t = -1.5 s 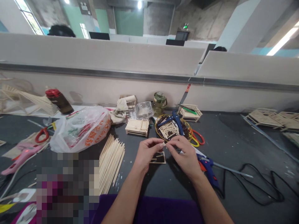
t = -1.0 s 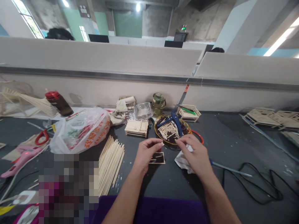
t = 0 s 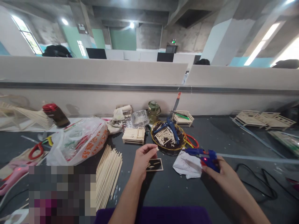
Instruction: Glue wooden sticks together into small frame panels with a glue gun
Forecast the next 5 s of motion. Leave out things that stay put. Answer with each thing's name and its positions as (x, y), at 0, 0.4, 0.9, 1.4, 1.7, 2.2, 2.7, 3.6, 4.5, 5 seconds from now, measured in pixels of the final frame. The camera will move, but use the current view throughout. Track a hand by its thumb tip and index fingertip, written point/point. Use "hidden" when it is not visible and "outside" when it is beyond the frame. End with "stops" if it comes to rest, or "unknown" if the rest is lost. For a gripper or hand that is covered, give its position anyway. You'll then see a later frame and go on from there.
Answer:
blue hot glue gun: (206, 156) (183, 153) (182, 153) (182, 153) (182, 153) (183, 154) (184, 154) (195, 156) (196, 163) (196, 163)
right hand: (204, 164)/(206, 158) (180, 160)/(178, 158) (180, 161)/(178, 157) (181, 162)/(178, 157) (180, 162)/(179, 157) (181, 162)/(179, 158) (181, 162)/(180, 159) (193, 164)/(195, 169) (178, 140)/(176, 141) (174, 138)/(174, 140)

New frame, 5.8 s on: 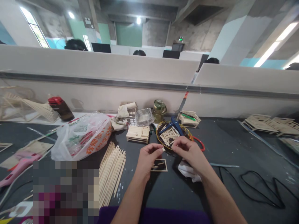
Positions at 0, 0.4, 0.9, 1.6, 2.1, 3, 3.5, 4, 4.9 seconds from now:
small wooden piece assembly: (164, 149) (166, 150) (168, 152) (168, 153) (169, 153) (169, 154) (169, 153) (166, 150) (169, 153)
tiny wooden stick: (171, 146) (169, 150) (170, 152) (170, 152) (170, 153) (171, 152) (170, 152) (180, 146) (170, 152)
left hand: (165, 150)/(163, 148) (166, 151)/(165, 149) (168, 153)/(168, 151) (168, 154)/(169, 152) (169, 154)/(169, 153) (169, 154)/(170, 152) (170, 154)/(169, 152) (166, 151)/(165, 148) (169, 153)/(169, 151)
right hand: (173, 146)/(174, 148) (170, 151)/(170, 153) (171, 152)/(171, 154) (172, 152)/(171, 155) (172, 153)/(172, 156) (173, 152)/(172, 155) (173, 152)/(172, 155) (183, 146)/(182, 148) (173, 151)/(172, 154)

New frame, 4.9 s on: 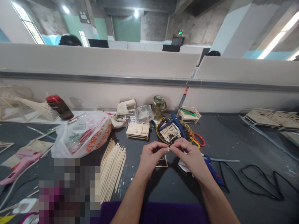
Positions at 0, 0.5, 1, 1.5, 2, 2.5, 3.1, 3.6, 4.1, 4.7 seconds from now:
small wooden piece assembly: (168, 149) (162, 144) (160, 143) (161, 144) (163, 145) (164, 145) (164, 146) (166, 147) stops
left hand: (168, 149)/(168, 148) (162, 144)/(162, 142) (161, 143)/(160, 141) (161, 144)/(160, 142) (164, 146)/(164, 144) (164, 146)/(164, 144) (164, 146)/(164, 144) (167, 147)/(167, 145) stops
right hand: (172, 147)/(172, 150) (180, 139)/(179, 142) (185, 139)/(183, 142) (181, 139)/(182, 142) (170, 149)/(166, 147) (171, 149)/(167, 146) (171, 150)/(166, 147) (170, 148)/(169, 151) (170, 147)/(169, 151) (171, 151)/(170, 151)

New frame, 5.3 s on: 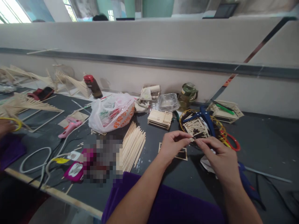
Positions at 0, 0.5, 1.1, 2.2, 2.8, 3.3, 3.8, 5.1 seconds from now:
right hand: (198, 143)/(197, 143) (199, 142)/(197, 144) (199, 141)/(196, 144) (197, 144)/(194, 141) (198, 142)/(195, 134) (198, 141)/(195, 140) (197, 141)/(194, 140) (198, 140)/(192, 141)

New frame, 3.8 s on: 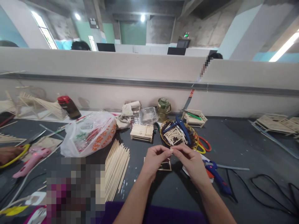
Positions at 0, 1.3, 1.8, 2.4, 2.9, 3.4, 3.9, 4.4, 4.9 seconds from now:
left hand: (173, 151)/(172, 154) (172, 152)/(170, 149) (174, 153)/(171, 151) (174, 153)/(173, 152) (171, 153)/(170, 148) (171, 151)/(171, 148) (172, 152)/(172, 149) (172, 152)/(172, 146) (167, 150)/(163, 134)

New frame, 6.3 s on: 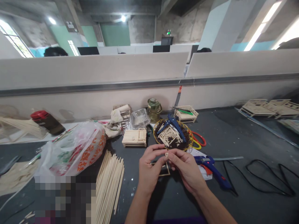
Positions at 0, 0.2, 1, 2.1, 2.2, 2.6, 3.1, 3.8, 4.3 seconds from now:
small wooden piece assembly: (167, 154) (167, 154) (167, 154) (166, 153) (166, 153) (167, 155) (163, 154) (162, 154) (158, 151)
left hand: (167, 157)/(169, 151) (166, 156)/(168, 151) (169, 158)/(169, 158) (167, 157)/(168, 153) (167, 157)/(168, 153) (168, 157)/(169, 155) (165, 157)/(163, 159) (161, 155)/(164, 158) (157, 150)/(159, 153)
right hand: (169, 154)/(166, 157) (168, 154)/(166, 157) (170, 156)/(167, 155) (173, 153)/(169, 150) (172, 153)/(167, 153) (170, 155)/(168, 156) (166, 157)/(163, 156) (164, 154)/(162, 155) (161, 151)/(158, 150)

